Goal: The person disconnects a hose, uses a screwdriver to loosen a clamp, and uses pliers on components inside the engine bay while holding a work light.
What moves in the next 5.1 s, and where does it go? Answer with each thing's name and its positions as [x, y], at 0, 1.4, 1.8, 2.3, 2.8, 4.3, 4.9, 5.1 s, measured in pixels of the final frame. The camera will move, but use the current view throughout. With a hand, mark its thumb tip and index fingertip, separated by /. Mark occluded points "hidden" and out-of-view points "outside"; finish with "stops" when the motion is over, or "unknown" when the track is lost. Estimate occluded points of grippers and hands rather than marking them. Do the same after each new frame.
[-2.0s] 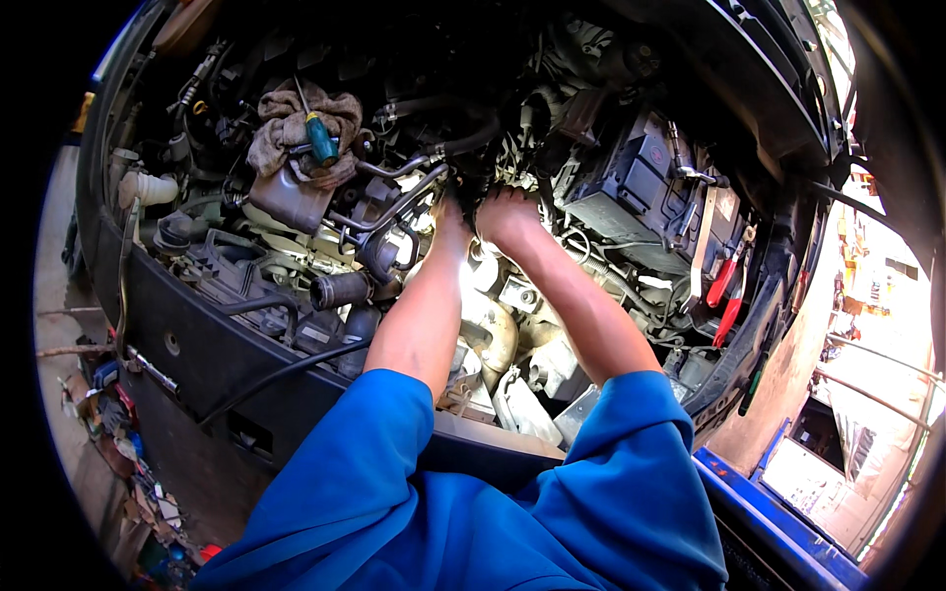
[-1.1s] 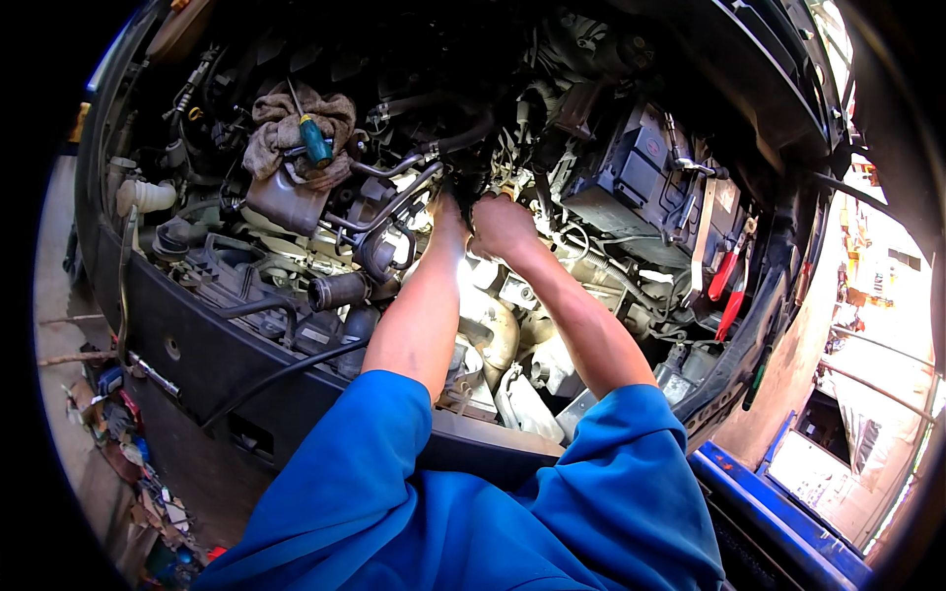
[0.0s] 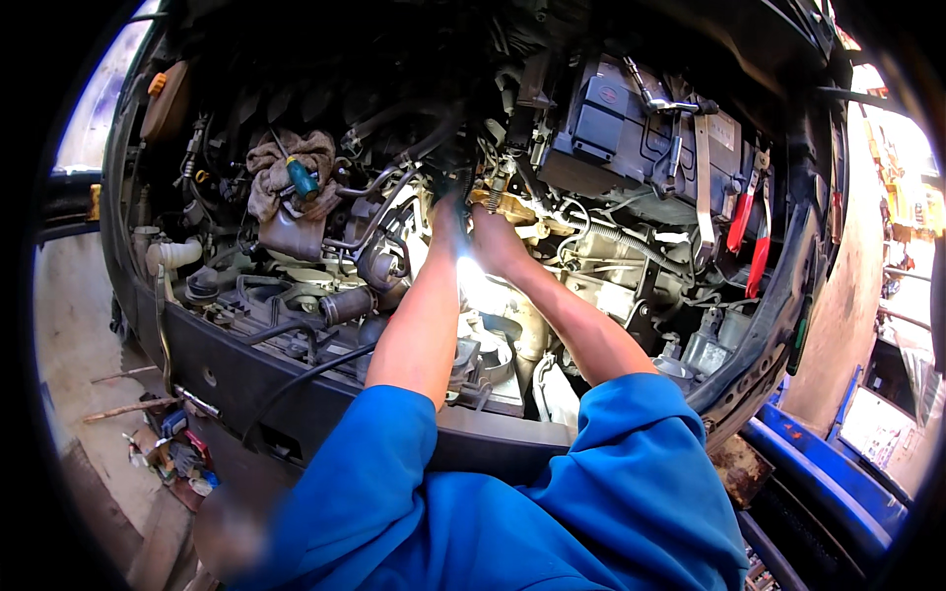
work light with red handle: [469, 281] [469, 281] [469, 281] [469, 281] [469, 281] [469, 281] [453, 304] [459, 308]
long dark metal pliers: [470, 199] [458, 205] [457, 202] [461, 200] [459, 202] [451, 211] stops
left hand: [455, 189]/[467, 191] [451, 192]/[456, 200] [459, 197]/[455, 191] [446, 184]/[456, 193] [443, 187]/[451, 195] [439, 204]/[422, 207] [411, 342]/[387, 310] [417, 348]/[384, 329]
right hand: [462, 232]/[473, 229] [472, 246]/[472, 216] [473, 242]/[473, 214] [471, 243]/[479, 216] [453, 236]/[469, 206] [458, 241]/[462, 219] stops

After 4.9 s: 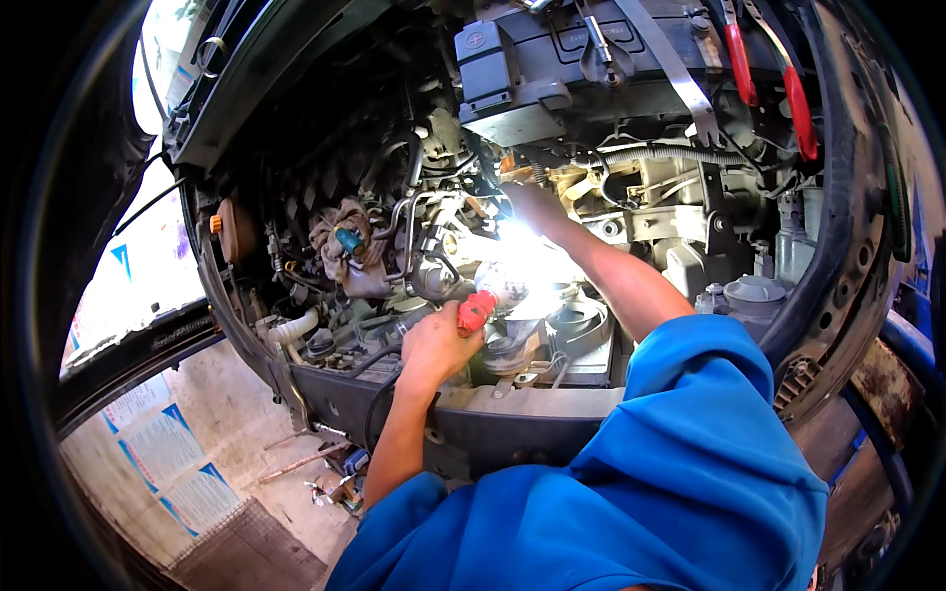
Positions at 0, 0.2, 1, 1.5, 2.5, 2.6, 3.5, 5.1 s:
work light with red handle: [495, 291] [483, 296] [437, 306] [436, 305] [430, 310] [429, 309] [435, 307] [399, 340]
long dark metal pliers: [498, 199] [496, 206] [492, 193] [494, 197] [495, 198] [500, 201] [504, 199] [764, 510]
left hand: [481, 335]/[456, 313] [475, 341]/[449, 331] [451, 364]/[428, 362] [449, 360]/[428, 358] [448, 360]/[427, 361] [450, 357]/[428, 357] [450, 359]/[426, 357] [433, 315]/[418, 328]
right hand: [513, 209]/[509, 203] [513, 212]/[508, 208] [508, 214]/[509, 201] [513, 226]/[510, 194] [512, 206]/[517, 195] [515, 205]/[523, 202] [524, 203]/[518, 207] [826, 378]/[778, 283]

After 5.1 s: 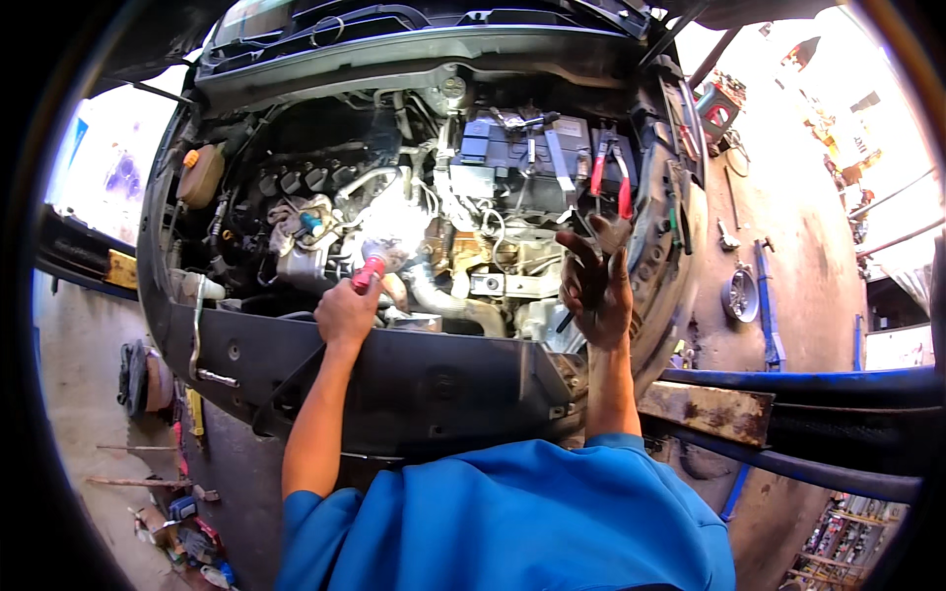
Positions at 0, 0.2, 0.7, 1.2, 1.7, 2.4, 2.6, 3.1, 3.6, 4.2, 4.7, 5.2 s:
work light with red handle: [380, 254] [384, 251] [373, 249] [372, 249] [376, 249] [381, 256] [393, 270] [388, 290] [408, 290] [401, 285] stops
flat forked metal pry tool: [559, 163] [559, 163] [559, 163] [559, 163] [559, 163] [559, 163] [561, 151] [582, 174] [429, 238] [415, 238] [412, 219] [411, 217]
long dark metal pliers: [606, 241] [685, 281] [780, 239] [741, 155] [695, 137] [680, 157] stops
left hand: [378, 278]/[353, 295] [380, 274]/[358, 291] [364, 276]/[342, 291] [365, 271]/[343, 284] [367, 276]/[346, 292] [373, 280]/[351, 299] [383, 289]/[358, 300] [385, 306]/[357, 300] [397, 297]/[374, 292] stops
right hand: [627, 251]/[595, 218] [667, 264]/[646, 241] [754, 233]/[754, 223] [733, 164]/[719, 137] [686, 149]/[690, 160] [606, 158]/[622, 151] [558, 185]/[578, 167] [572, 218]/[587, 202] [445, 262]/[445, 254] [430, 257]/[419, 245] [431, 226]/[433, 231] [418, 225]/[430, 240]

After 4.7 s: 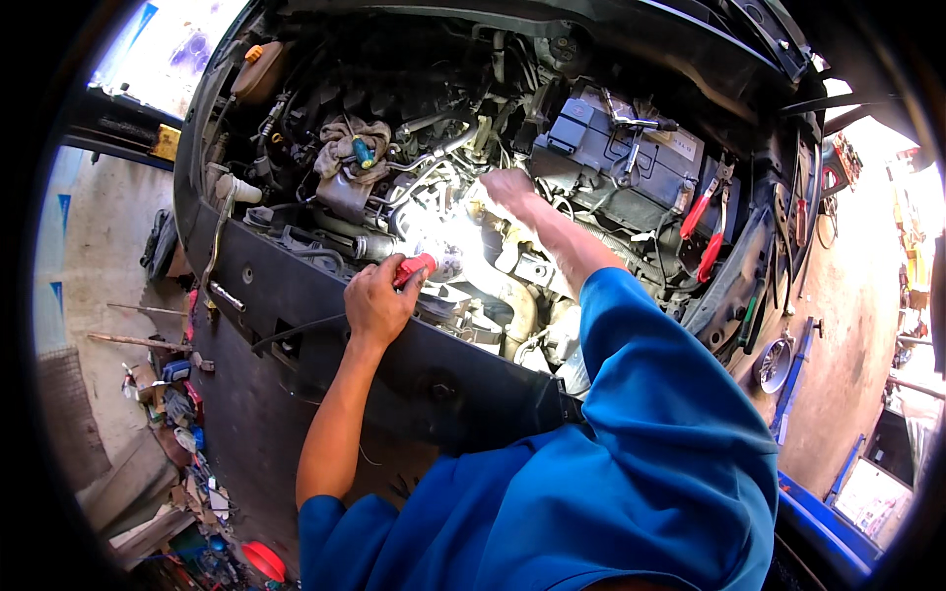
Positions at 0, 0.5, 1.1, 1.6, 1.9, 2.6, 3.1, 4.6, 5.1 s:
work light with red handle: [438, 260] [436, 256] [433, 257] [427, 255] [421, 254] [371, 154] [371, 159] [370, 160] [378, 156]
flat forked metal pry tool: [471, 174] [471, 172] [468, 173] [476, 181] [483, 186] [470, 192] [472, 193] [453, 186] [456, 188]
left hand: [421, 273]/[401, 259] [421, 273]/[401, 260] [420, 274]/[401, 263] [417, 270]/[397, 259] [401, 264]/[383, 256] [338, 155]/[325, 168] [341, 164]/[328, 171] [322, 173]/[310, 179] [328, 170]/[319, 174]
right hand: [491, 187]/[491, 193] [476, 182]/[486, 200] [469, 180]/[486, 201] [487, 217]/[486, 216] [480, 210]/[480, 205] [469, 216]/[472, 217] [473, 217]/[476, 218] [448, 198]/[443, 210] [450, 195]/[445, 211]

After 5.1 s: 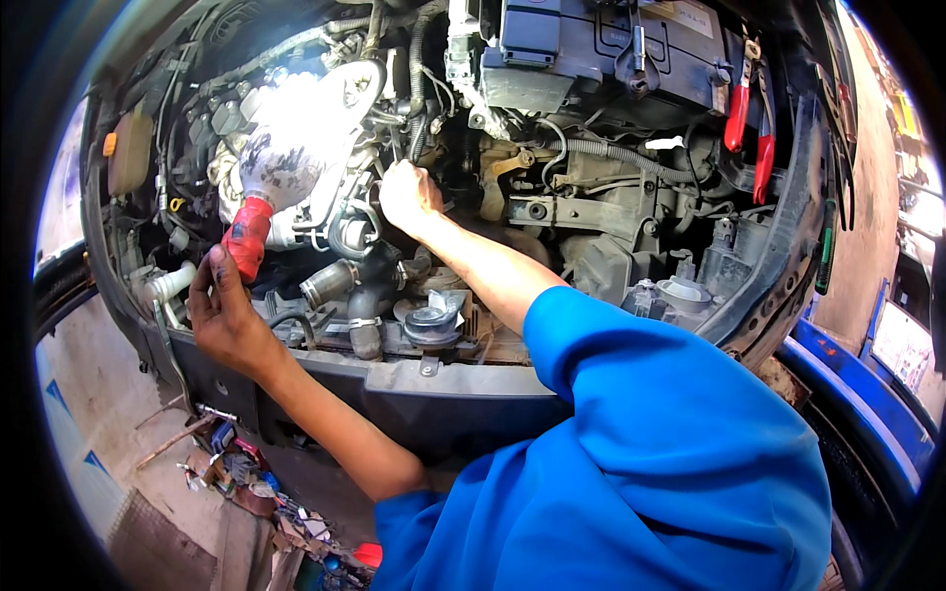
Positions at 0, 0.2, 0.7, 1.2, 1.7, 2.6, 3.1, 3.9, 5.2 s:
work light with red handle: [269, 183] [269, 184] [271, 182] [269, 185] [268, 183] [267, 189] [277, 214] [269, 417] [323, 315]
flat forked metal pry tool: [398, 151] [398, 151] [399, 150] [401, 150] [404, 150] [405, 156] [458, 214] [586, 364] [587, 366]
left hand: [214, 252]/[214, 252] [215, 252]/[217, 252] [215, 251]/[217, 252] [215, 251]/[217, 251] [217, 248]/[221, 250] [221, 248]/[221, 248] [243, 257]/[219, 248] [304, 452]/[274, 441] [327, 353]/[312, 341]
right hand: [393, 164]/[396, 183] [398, 164]/[399, 184] [400, 167]/[405, 181] [402, 168]/[409, 181] [404, 167]/[410, 180] [398, 188]/[407, 189] [488, 246]/[493, 244] [608, 391]/[625, 377] [608, 388]/[626, 379]

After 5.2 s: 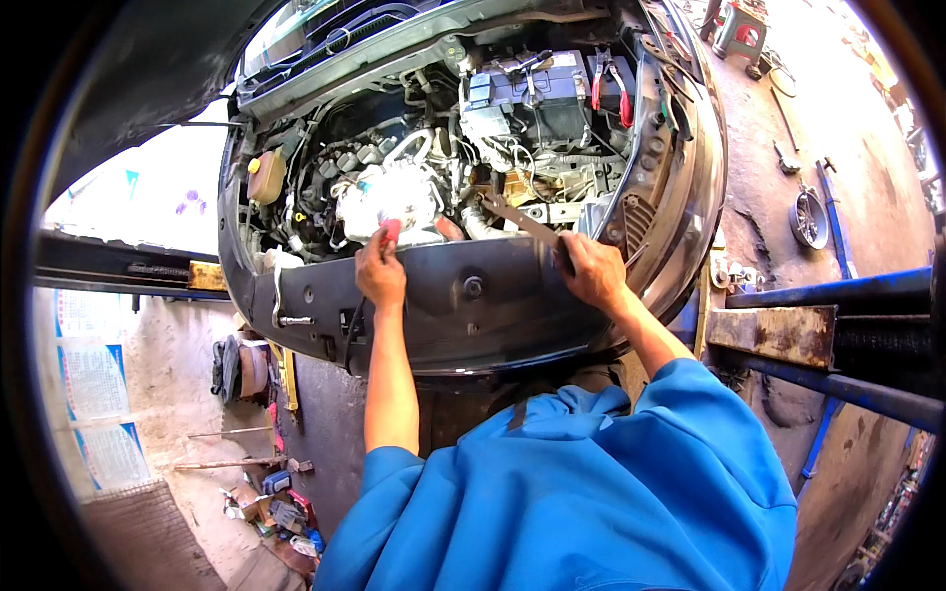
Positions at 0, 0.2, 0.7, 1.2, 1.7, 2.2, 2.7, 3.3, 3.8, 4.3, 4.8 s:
work light with red handle: [393, 214] [359, 217] [351, 229] [423, 149] [405, 95] [403, 104] [388, 110] [423, 111] stops
flat forked metal pry tool: [532, 228] [528, 230] [537, 218] [366, 169] [367, 129] [369, 130] [351, 135] [378, 129] stops
left hand: [390, 242]/[384, 228] [357, 244]/[352, 233] [347, 251]/[340, 244] [379, 158]/[396, 171] [382, 117]/[393, 130] [386, 119]/[397, 127] [362, 123]/[373, 132] [384, 116]/[395, 132] stops
right hand: [559, 253]/[566, 238] [556, 258]/[565, 243] [562, 250]/[572, 233] [396, 210]/[403, 196] [475, 180]/[479, 184] [479, 164]/[487, 169] [476, 160]/[476, 161] [464, 166]/[469, 172] [469, 159]/[467, 164] [466, 148]/[469, 153] [467, 144]/[468, 145]

